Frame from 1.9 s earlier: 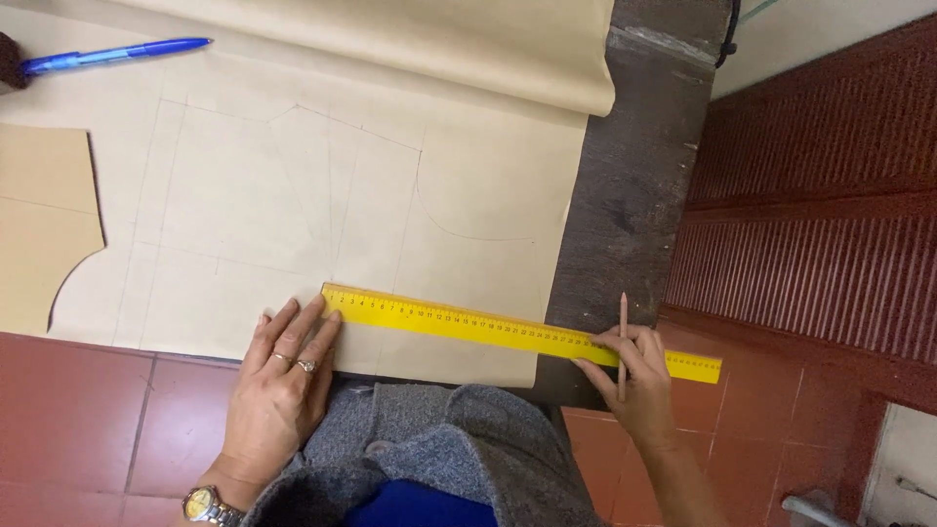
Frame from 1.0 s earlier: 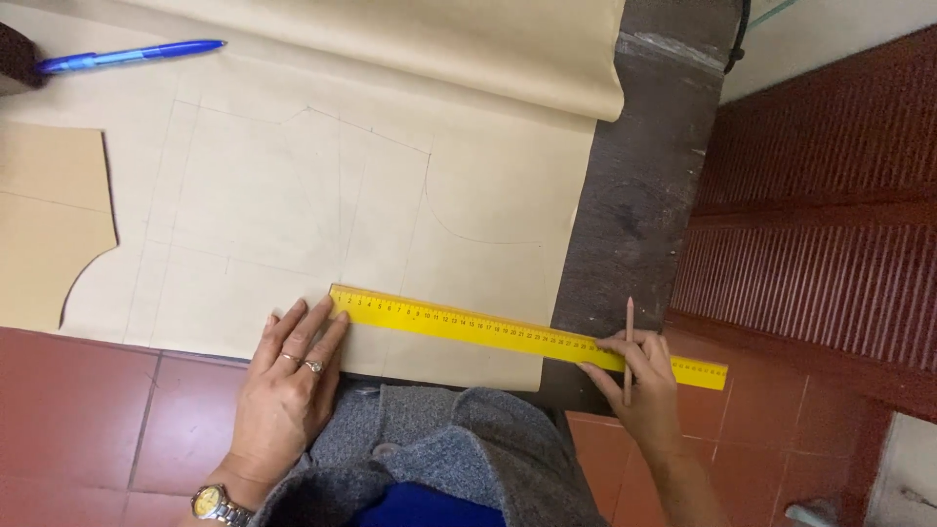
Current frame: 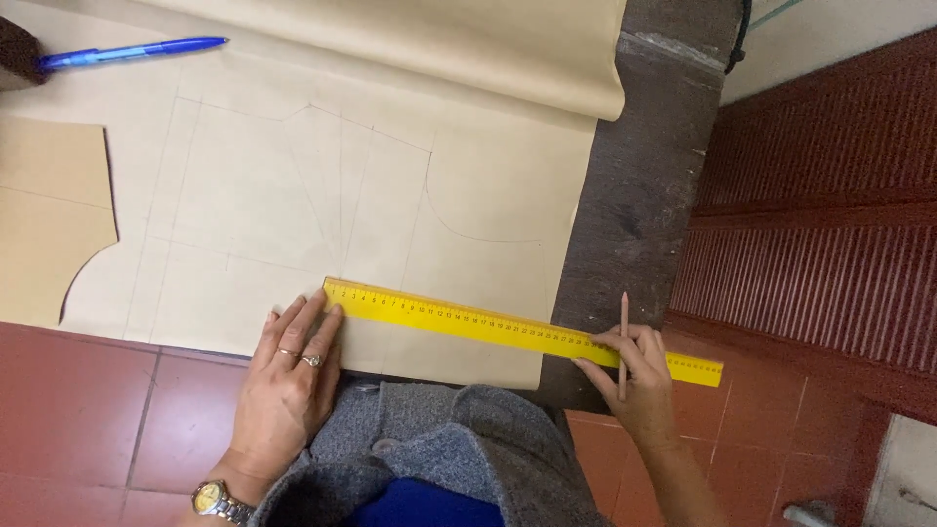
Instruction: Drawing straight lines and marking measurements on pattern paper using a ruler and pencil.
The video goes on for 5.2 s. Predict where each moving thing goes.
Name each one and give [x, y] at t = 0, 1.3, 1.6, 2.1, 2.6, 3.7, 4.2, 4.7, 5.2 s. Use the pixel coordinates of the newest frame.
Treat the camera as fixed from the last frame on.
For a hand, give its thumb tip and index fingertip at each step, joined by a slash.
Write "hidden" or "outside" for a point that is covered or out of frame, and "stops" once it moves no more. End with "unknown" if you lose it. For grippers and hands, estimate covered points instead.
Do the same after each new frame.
yellow ruler: [523, 334] [527, 334] [530, 337] [533, 337] [549, 335] outside outside outside outside
wooden pencil: [624, 346] [624, 344] [621, 338] [613, 330] [604, 338] hidden outside outside outside
left hand: [340, 351]/[339, 306] [341, 352]/[339, 306] [340, 352]/[336, 306] [330, 346]/[328, 306] [217, 303]/[221, 269] outside outside outside outside
right hand: [580, 359]/[597, 336] [580, 362]/[596, 336] [580, 362]/[593, 334] [581, 358]/[593, 344] [577, 356]/[585, 347] outside outside outside outside

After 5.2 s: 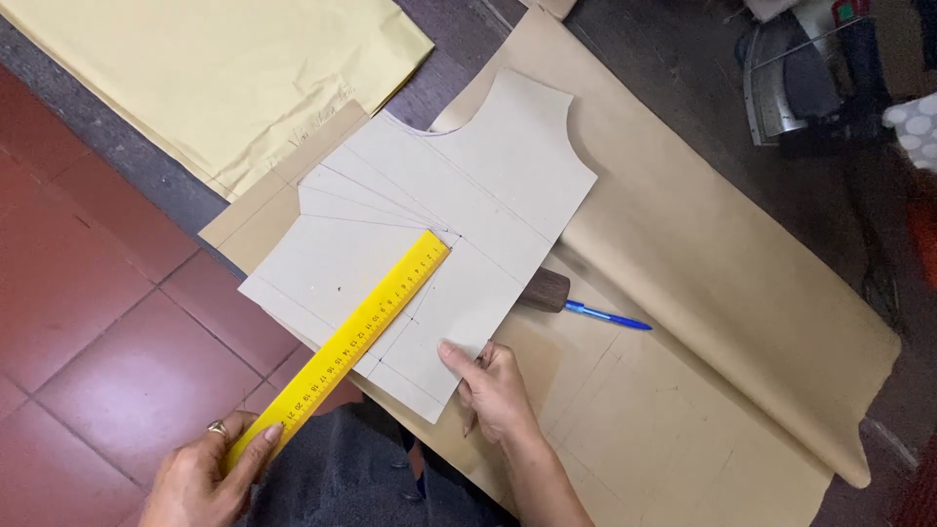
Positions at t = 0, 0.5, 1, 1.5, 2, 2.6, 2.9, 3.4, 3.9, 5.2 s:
yellow ruler: [300, 398] [299, 397] [271, 378] [407, 377] [478, 372] [478, 361] [484, 364] [484, 364] [481, 362] [478, 356]
wooden pencil: [473, 417] [467, 419] [598, 471] [719, 518] outside outside outside outside stops
white bodice pattern piece: [432, 237] [429, 237] [442, 201] [422, 149] stops
left hand: [271, 431]/[273, 436] [272, 429]/[271, 423] [251, 417]/[251, 403] [396, 386]/[399, 363] [505, 394]/[490, 366] [500, 379]/[483, 358] [503, 377]/[488, 358] [502, 376]/[483, 361] [500, 376]/[479, 355] [491, 359]/[472, 350]
right hand: [438, 346]/[457, 372] [438, 346]/[449, 363] [455, 303]/[449, 315] outside/[707, 487] outside outside outside outside outside outside

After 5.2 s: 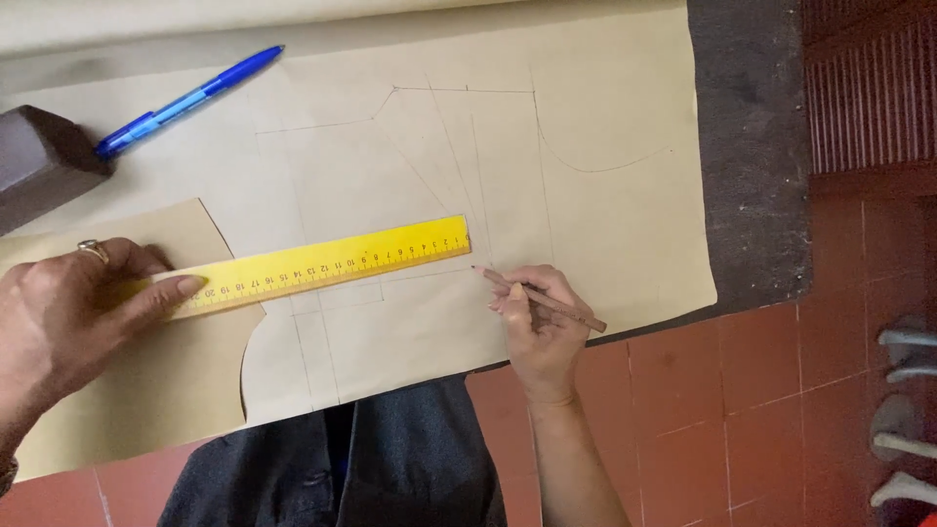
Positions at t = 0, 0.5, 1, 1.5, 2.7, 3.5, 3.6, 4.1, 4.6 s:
yellow ruler: [176, 293] [167, 295] [159, 372] [229, 482] outside [214, 413] [272, 389] [388, 325] [389, 316]
wooden pencil: [543, 299] [556, 297] [562, 269] [543, 267] [546, 276] [529, 333] [543, 320] [591, 266] [560, 279]
left hand: [187, 282]/[170, 291] [193, 285]/[170, 286] [169, 343]/[163, 349] [252, 456]/[260, 446] outside [286, 396]/[297, 421] [321, 380]/[324, 402] [390, 354]/[369, 311] [388, 335]/[378, 308]
right hand: [515, 286]/[506, 282] [533, 285]/[521, 288] [553, 263]/[543, 242] [524, 262]/[520, 244] [522, 275]/[515, 266] [494, 368]/[492, 326] [514, 350]/[508, 313] [558, 286]/[553, 251] [520, 307]/[526, 267]

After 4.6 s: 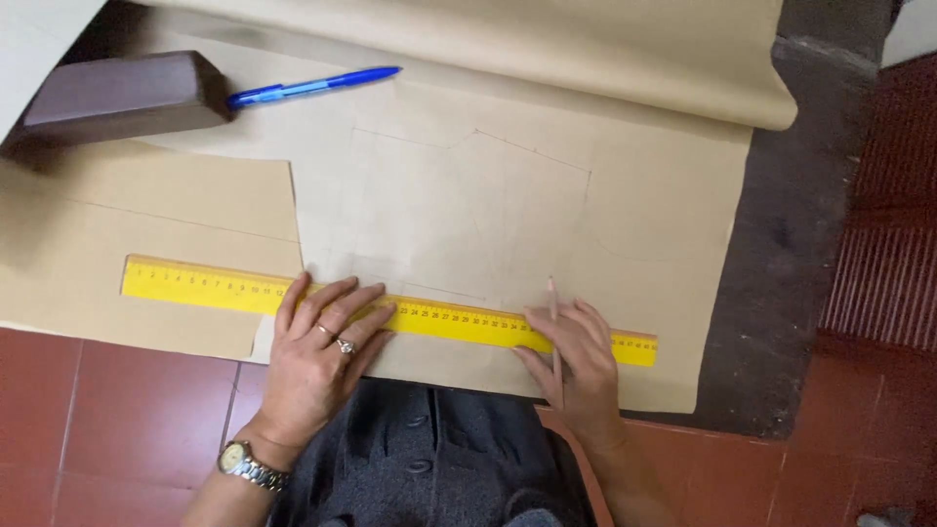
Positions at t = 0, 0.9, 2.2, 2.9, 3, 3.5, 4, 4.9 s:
wooden pencil: [556, 340] [557, 328] [557, 329] [558, 329] [558, 330] [558, 329] [561, 314] [504, 296]
left hand: [391, 330]/[393, 304] [391, 333]/[389, 310] [393, 332]/[393, 311] [393, 331]/[397, 314] [392, 331]/[396, 314] [383, 363]/[400, 313] [460, 392]/[467, 320] [467, 395]/[468, 316]
right hand: [513, 351]/[530, 317] [511, 338]/[531, 305] [513, 340]/[531, 309] [515, 338]/[526, 307] [517, 336]/[528, 308] [512, 339]/[531, 307] [534, 310]/[519, 291] [471, 298]/[456, 297]

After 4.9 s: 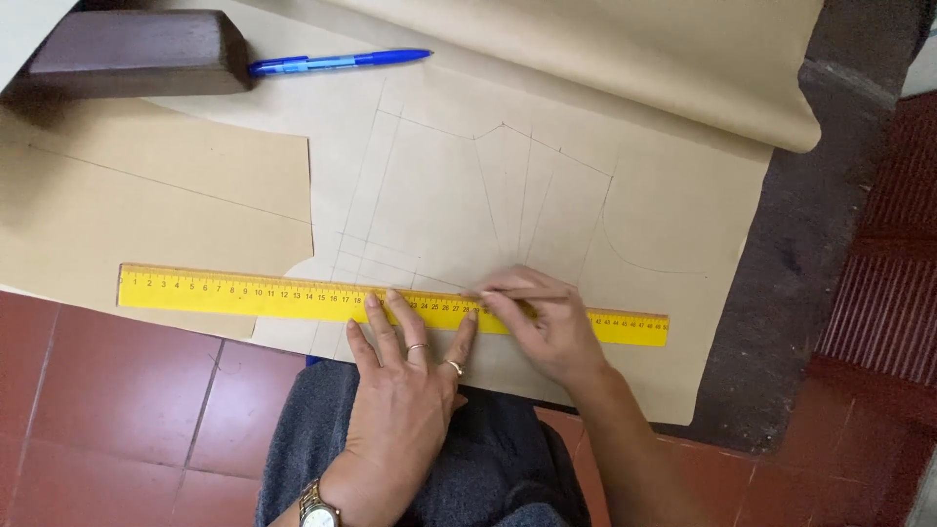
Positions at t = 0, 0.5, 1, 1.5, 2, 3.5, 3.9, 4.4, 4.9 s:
yellow ruler: [400, 307] [399, 308] [399, 308] [410, 311] [418, 277] stops
wooden pencil: [518, 296] [482, 282] [580, 342] [577, 361] stops
left hand: [467, 392]/[476, 313] [466, 391]/[475, 314] [341, 336]/[402, 286] [410, 342]/[419, 296] [396, 285]/[410, 257] stops
right hand: [485, 296]/[469, 293] [447, 286]/[440, 290] [547, 344]/[548, 319] [530, 361]/[550, 341] [523, 358]/[547, 336] [523, 358]/[550, 335] stops

